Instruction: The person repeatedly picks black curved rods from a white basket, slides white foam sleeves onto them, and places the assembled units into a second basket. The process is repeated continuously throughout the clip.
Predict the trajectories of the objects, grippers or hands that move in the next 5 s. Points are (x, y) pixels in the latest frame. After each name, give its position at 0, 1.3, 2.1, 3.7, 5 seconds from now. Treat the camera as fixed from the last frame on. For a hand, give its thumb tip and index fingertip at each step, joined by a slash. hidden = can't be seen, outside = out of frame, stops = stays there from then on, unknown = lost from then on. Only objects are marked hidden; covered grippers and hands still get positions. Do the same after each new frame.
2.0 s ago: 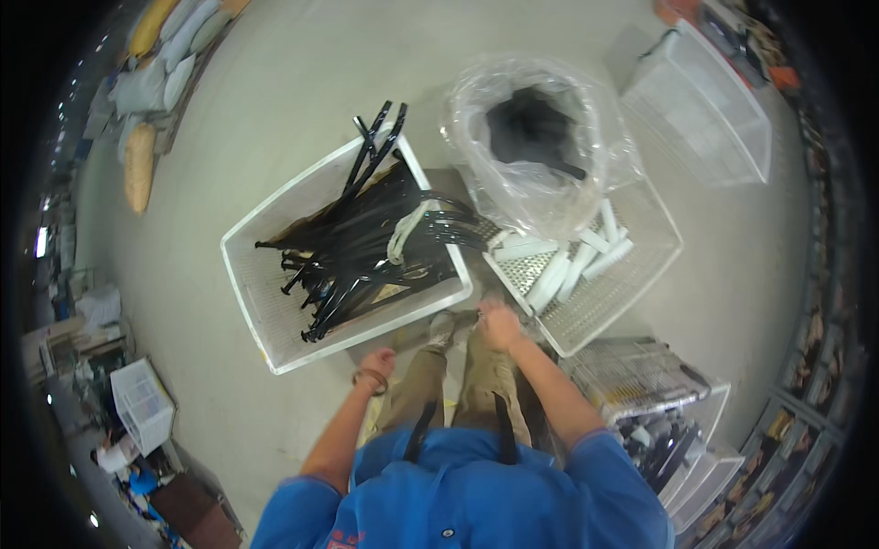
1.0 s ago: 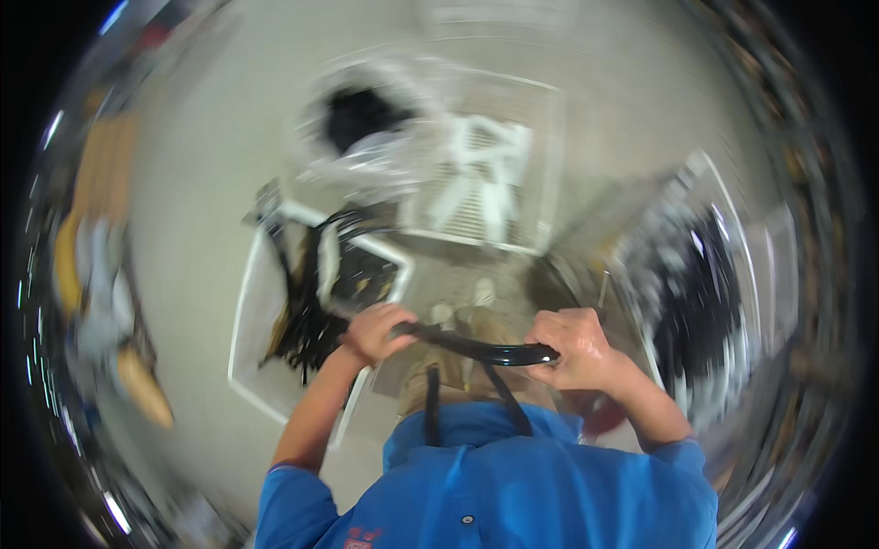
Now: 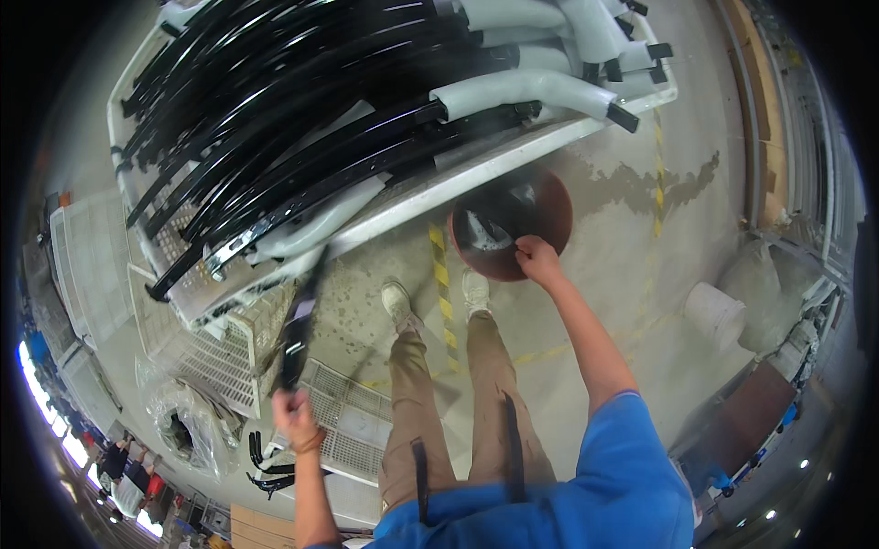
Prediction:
black curved metal rod: (295, 350) (364, 387) (363, 513) (256, 536) (237, 536)
black foam grip sleeve: hidden (593, 245) (694, 302) (482, 389) (173, 530)
left hand: (302, 398)/(296, 397) (374, 419)/(370, 424) (390, 534)/(395, 525) (300, 546)/(309, 541) (269, 547)/(265, 542)
right hand: (518, 255)/(519, 238) (610, 244)/(612, 234) (725, 313)/(720, 304) (464, 315)/(425, 411) (129, 508)/(138, 510)

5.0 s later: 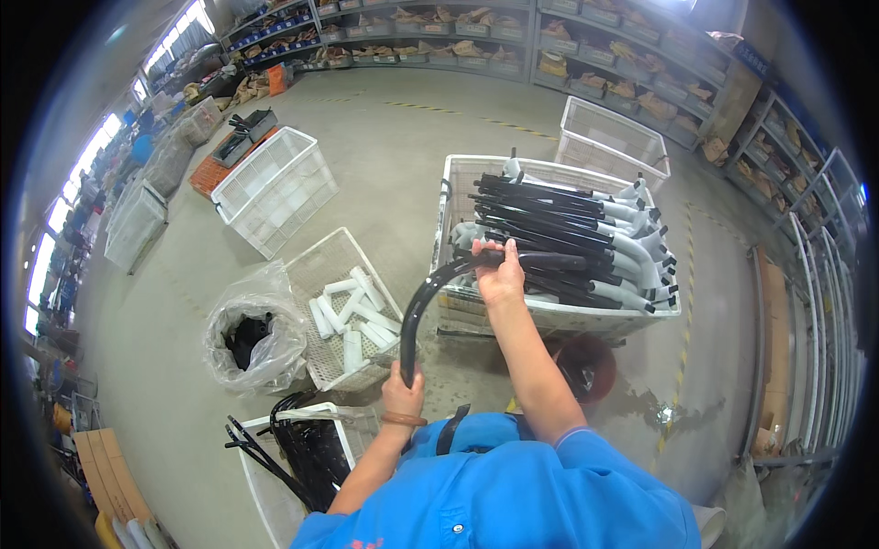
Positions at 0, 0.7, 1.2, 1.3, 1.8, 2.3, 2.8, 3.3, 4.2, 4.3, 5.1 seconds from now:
black curved metal rod: (409, 340) (391, 332) (415, 323) (413, 322) (368, 337) (357, 333) (378, 351) (423, 382) (437, 375) (394, 365) (315, 378)
black foam grip sleeve: (529, 259) (540, 218) (558, 248) (549, 252) (570, 175) (529, 256) (513, 279) (545, 290) (445, 292) (407, 278) (320, 338)
left hand: (418, 368)/(409, 368) (414, 354)/(411, 368) (437, 343)/(435, 359) (437, 345)/(434, 359) (395, 361)/(389, 372) (385, 356)/(382, 375) (407, 373)/(398, 388) (449, 400)/(446, 419) (453, 382)/(454, 394) (412, 376)/(420, 385) (324, 367)/(331, 378)
right hand: (513, 240)/(502, 245) (501, 230)/(492, 239) (506, 234)/(499, 237) (503, 236)/(494, 240) (551, 223)/(556, 217) (529, 271)/(531, 247) (518, 293)/(517, 271) (543, 303)/(524, 288) (451, 303)/(438, 300) (434, 279)/(415, 266) (319, 320)/(313, 319)

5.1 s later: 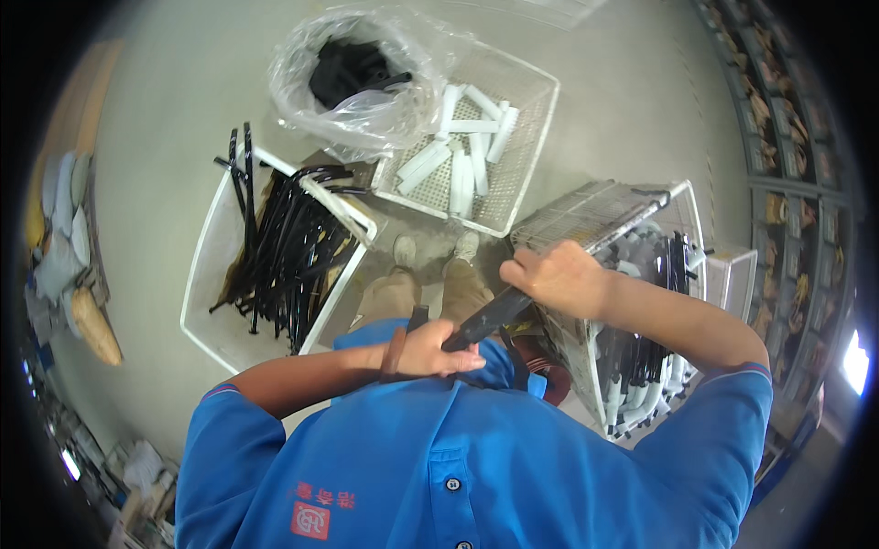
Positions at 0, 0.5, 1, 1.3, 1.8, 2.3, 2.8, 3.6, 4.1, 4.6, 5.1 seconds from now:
black curved metal rod: (455, 344) (471, 277) (368, 234) (348, 279) (357, 222) (410, 192) (470, 240) (559, 419) (571, 381) (671, 342) hidden
black foam grip sleeve: (505, 306) (499, 255) (379, 193) (351, 246) (364, 179) (435, 115) (521, 179) hidden hidden hidden hidden
white foam sleeve: (478, 154) (478, 154) (478, 154) (477, 153) (497, 156) (594, 161) (626, 213) (635, 389) (651, 412) (682, 425) hidden
left hand: (484, 360)/(470, 359) (496, 293)/(482, 288) (370, 242)/(378, 257) (345, 278)/(357, 295) (353, 221)/(367, 242) (410, 193)/(418, 212) (483, 251)/(473, 261) (572, 427)/(561, 418) (525, 381)/(529, 361) (572, 314)/(579, 306) (353, 367)/(352, 373)
right hand: (524, 282)/(520, 272) (510, 258)/(510, 243) (457, 195)/(458, 176) (470, 178)/(485, 169) (486, 171)/(484, 166) (594, 159)/(587, 154) (592, 221)/(592, 203) (629, 376)/(634, 375) (607, 389)/(612, 390) (671, 397)/(680, 391) (645, 318)/(653, 310)

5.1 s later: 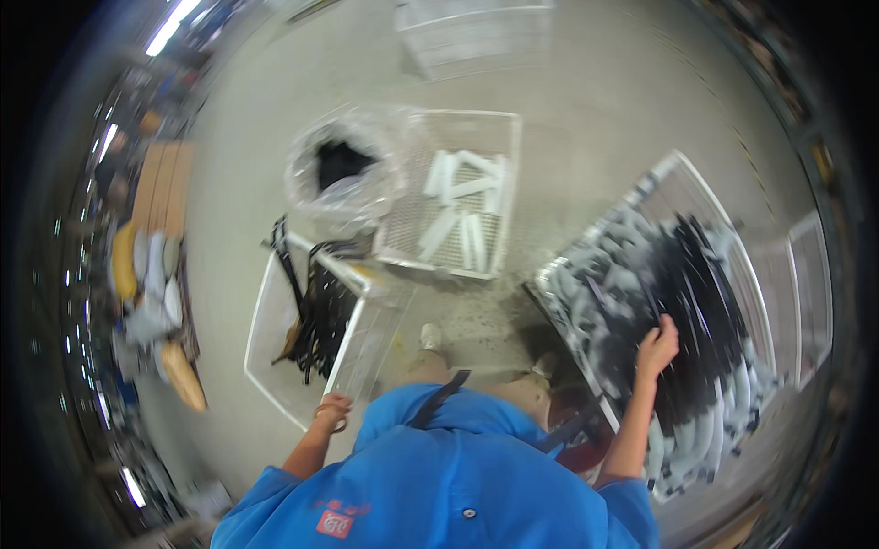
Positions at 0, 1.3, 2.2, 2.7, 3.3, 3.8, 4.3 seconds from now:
black curved metal rod: hidden (284, 314) (403, 391) (433, 395) (575, 444) (567, 486) (527, 490)
black foam grip sleeve: hidden hidden hidden hidden (605, 510) (618, 519) (617, 536)
left hand: (349, 398)/(350, 404) (298, 347)/(284, 326) (396, 399)/(387, 410) (432, 400)/(418, 408) (568, 452)/(543, 458) (557, 497)/(531, 497) (530, 501)/(513, 499)
right hand: (652, 330)/(660, 316) (302, 311)/(295, 304) (557, 430)/(563, 425) (553, 425)/(564, 421) (592, 519)/(611, 511) (610, 523)/(629, 518) (607, 538)/(628, 528)

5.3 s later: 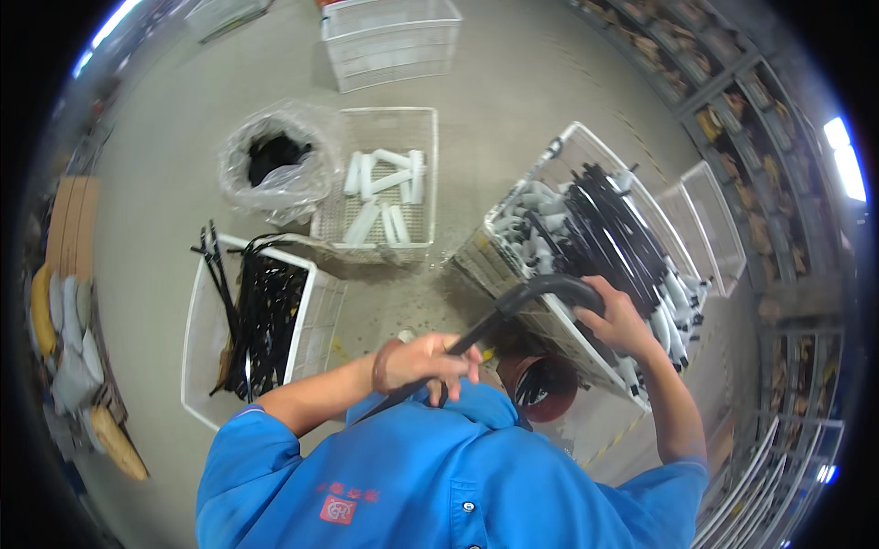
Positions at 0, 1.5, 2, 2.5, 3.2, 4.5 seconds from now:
black curved metal rod: (464, 343) (283, 311) (274, 335) (274, 220) (266, 243) (530, 300)
black foam grip sleeve: (560, 285) (291, 275) (264, 315) (279, 187) (285, 176) hidden
white foam sleeve: (400, 225) (400, 225) (395, 228) (406, 168) (419, 169) (586, 257)
left hand: (472, 363)/(474, 362) (296, 317)/(292, 325) (294, 337)/(293, 344) (291, 226)/(286, 229) (287, 248)/(278, 255) (547, 325)/(530, 317)
right hand: (578, 316)/(579, 285) (401, 230)/(399, 225) (392, 244)/(402, 242) (420, 175)/(414, 156) (431, 178)/(425, 150) (601, 255)/(603, 248)

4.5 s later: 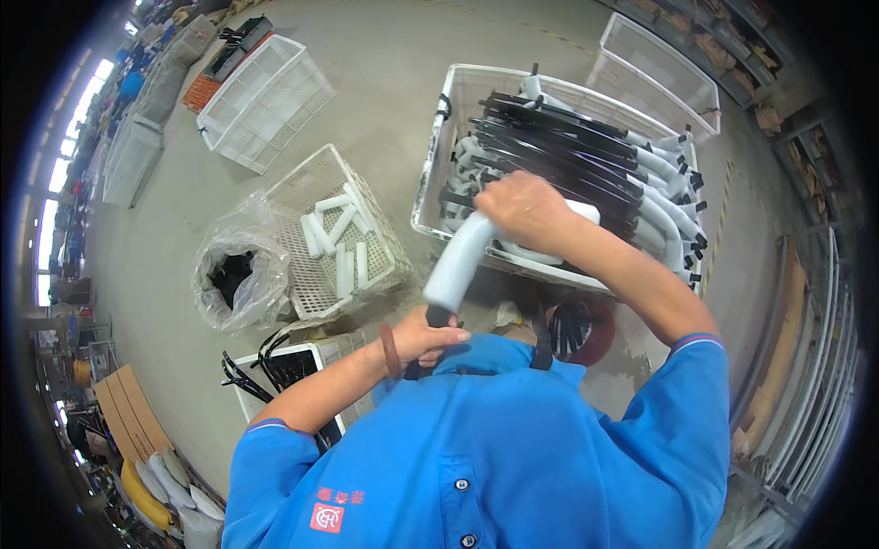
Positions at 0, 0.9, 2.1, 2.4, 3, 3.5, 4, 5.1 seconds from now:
black curved metal rod: (437, 318) (542, 231) hidden hidden hidden hidden hidden hidden
white foam sleeve: (488, 226) (667, 205) hidden hidden hidden hidden hidden hidden
black curved metal rod: hidden hidden hidden hidden (285, 411) (378, 398) (395, 404) (432, 394)
left hand: (466, 335)/(450, 332) (494, 206)/(483, 167) (346, 435)/(351, 434) (413, 478)/(417, 478) (296, 418)/(291, 409) (380, 417)/(373, 421) (403, 421)/(399, 429) (443, 404)/(437, 415)
right hand: (499, 217)/(494, 209) (616, 214)/(607, 199) (308, 365)/(302, 368) (284, 372)/(281, 372) (295, 403)/(294, 393) (509, 363)/(517, 348) (557, 326)/(568, 315) (556, 344)/(569, 335)

